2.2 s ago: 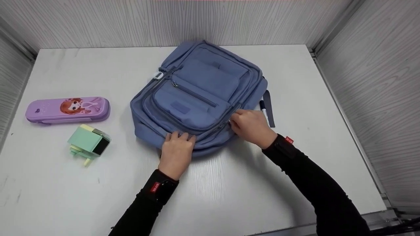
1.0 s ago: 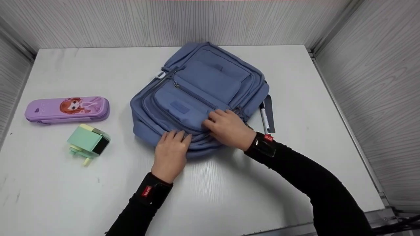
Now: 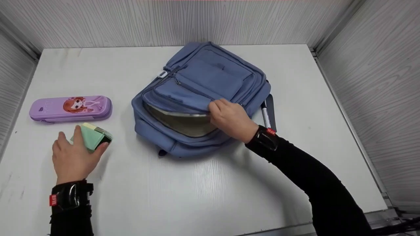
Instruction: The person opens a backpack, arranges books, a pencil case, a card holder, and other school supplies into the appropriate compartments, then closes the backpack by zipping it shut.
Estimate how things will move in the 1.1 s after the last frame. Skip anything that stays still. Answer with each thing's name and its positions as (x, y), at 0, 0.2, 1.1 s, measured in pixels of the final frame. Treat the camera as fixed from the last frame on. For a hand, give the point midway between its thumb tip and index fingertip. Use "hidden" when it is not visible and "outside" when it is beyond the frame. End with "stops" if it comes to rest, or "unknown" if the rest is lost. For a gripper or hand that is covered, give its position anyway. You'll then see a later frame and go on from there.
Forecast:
right hand: (212, 108) (221, 91) (238, 75)

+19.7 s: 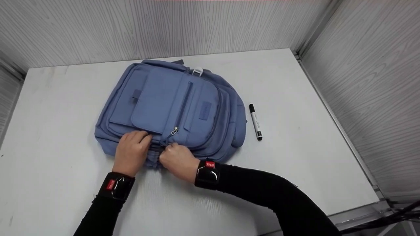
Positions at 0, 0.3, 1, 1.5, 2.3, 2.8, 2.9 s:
left hand: (146, 134) (146, 134) (142, 135) (142, 135) (200, 138) (197, 138) unknown
right hand: (166, 154) (171, 153) (222, 142) (235, 125) (225, 125) (226, 120) unknown

